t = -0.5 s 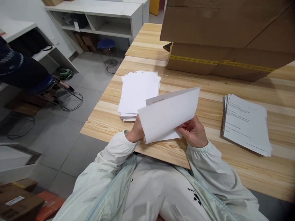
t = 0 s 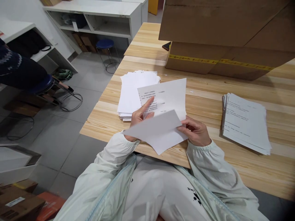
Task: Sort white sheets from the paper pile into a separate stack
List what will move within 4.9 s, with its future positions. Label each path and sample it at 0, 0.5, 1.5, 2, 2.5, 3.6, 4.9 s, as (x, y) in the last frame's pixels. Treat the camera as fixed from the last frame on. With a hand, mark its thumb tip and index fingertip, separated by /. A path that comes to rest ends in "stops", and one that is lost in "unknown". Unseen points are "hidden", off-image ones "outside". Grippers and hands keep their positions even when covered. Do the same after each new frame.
set of white paper sheets: (161, 118) (178, 107) (198, 122) (201, 126) (221, 131) (197, 141) (184, 145)
left hand: (154, 114)/(153, 98) (151, 110)/(148, 95) (175, 123)/(172, 118) (180, 124)/(174, 116) (189, 134)/(190, 112) (177, 135)/(184, 133) (169, 139)/(174, 136)
right hand: (176, 127)/(177, 128) (210, 110)/(207, 112) (193, 130)/(198, 126) (197, 129)/(204, 124) (232, 129)/(225, 137) (205, 128)/(208, 137) (214, 114)/(211, 106)

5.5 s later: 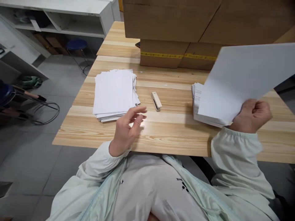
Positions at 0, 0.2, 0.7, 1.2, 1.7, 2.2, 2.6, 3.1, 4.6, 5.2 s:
set of white paper sheets: (240, 83) (216, 100) (209, 105) stops
set of white paper sheets: hidden hidden (115, 90) (115, 90) (114, 91) (111, 91) (105, 90) (107, 89) (108, 86) (147, 122)
left hand: (142, 115)/(145, 109) (125, 111)/(127, 107) (125, 112)/(123, 106) (125, 108)/(123, 105) (116, 102)/(115, 104) (112, 94)/(114, 102) (112, 92)/(112, 98) (116, 94)/(113, 98) (96, 89)/(101, 96) (136, 119)/(142, 115)
right hand: (250, 96)/(238, 102) (231, 102)/(228, 102) (141, 107)/(139, 107) (128, 105)/(129, 104) (129, 99)/(127, 98) (121, 99)/(118, 96) (116, 104)/(115, 100) (116, 101)/(115, 100) (118, 96)/(124, 100) (158, 128)/(158, 125)

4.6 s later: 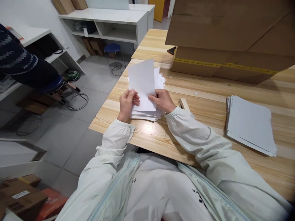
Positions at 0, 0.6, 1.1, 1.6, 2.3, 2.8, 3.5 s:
set of white paper sheets: (142, 86) (177, 127) (202, 130) (198, 134) (197, 128) (202, 141) (204, 140)
left hand: (134, 88)/(135, 94) (168, 121)/(172, 119) (193, 131)/(183, 125) (195, 130)/(182, 125) (193, 125)/(180, 119) unknown
right hand: (150, 97)/(156, 102) (188, 136)/(187, 132) (199, 133)/(203, 128) (201, 131)/(201, 128) (195, 130)/(198, 126) (223, 132)/(219, 145) (213, 132)/(214, 142)

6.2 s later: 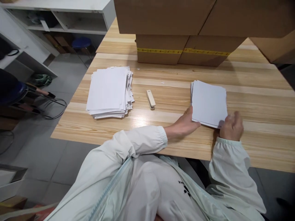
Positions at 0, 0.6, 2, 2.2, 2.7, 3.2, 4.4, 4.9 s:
set of white paper sheets: (209, 104) (200, 106) stops
set of white paper sheets: (108, 89) (108, 89) (105, 88) (106, 89) (106, 89) (108, 89) (106, 82) (140, 119)
left hand: (199, 124)/(200, 105) (116, 111)/(114, 99) (104, 93)/(105, 97) (105, 94)/(106, 97) (108, 95)/(107, 97) (110, 97)/(108, 96) (79, 94)/(80, 93) (112, 106)/(131, 111)
right hand: (231, 115)/(237, 110) (125, 102)/(123, 99) (104, 96)/(112, 95) (106, 96)/(112, 95) (109, 99)/(111, 95) (109, 103)/(111, 95) (115, 93)/(118, 95) (146, 124)/(148, 122)

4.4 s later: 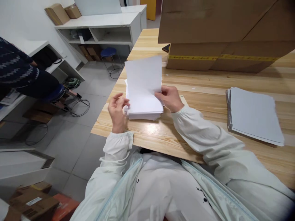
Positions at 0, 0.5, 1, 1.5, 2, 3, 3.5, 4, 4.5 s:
set of white paper sheets: (144, 85) (179, 123) (210, 114) (189, 119) (199, 127) (203, 126) (207, 143) (203, 136) (204, 135)
left hand: (126, 95)/(124, 94) (156, 107)/(171, 114) (159, 109)/(164, 109) (170, 112)/(175, 111) (179, 120)/(180, 120) (178, 122)/(178, 125) (187, 135)/(183, 114) (182, 127)/(188, 123) (183, 124)/(188, 119)
right hand: (154, 95)/(157, 98) (187, 128)/(186, 126) (227, 117)/(222, 121) (200, 123)/(205, 126) (196, 128)/(200, 128) (218, 127)/(210, 130) (214, 129)/(219, 141) (209, 120)/(214, 131) (203, 89)/(199, 94)

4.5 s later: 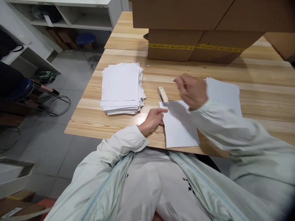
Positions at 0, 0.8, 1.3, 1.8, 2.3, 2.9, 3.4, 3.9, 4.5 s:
set of white paper sheets: (180, 125) (165, 126) (192, 114) (219, 101) stops
set of white paper sheets: (120, 83) (120, 83) (120, 83) (120, 83) (120, 83) (118, 81) (118, 82) (118, 81) (117, 77)
left hand: (162, 116)/(168, 111) (149, 124)/(154, 118) (143, 111)/(143, 102) (129, 104)/(129, 99) (127, 99)/(127, 96) unknown
right hand: (178, 80)/(175, 85) (189, 109)/(185, 107) unknown

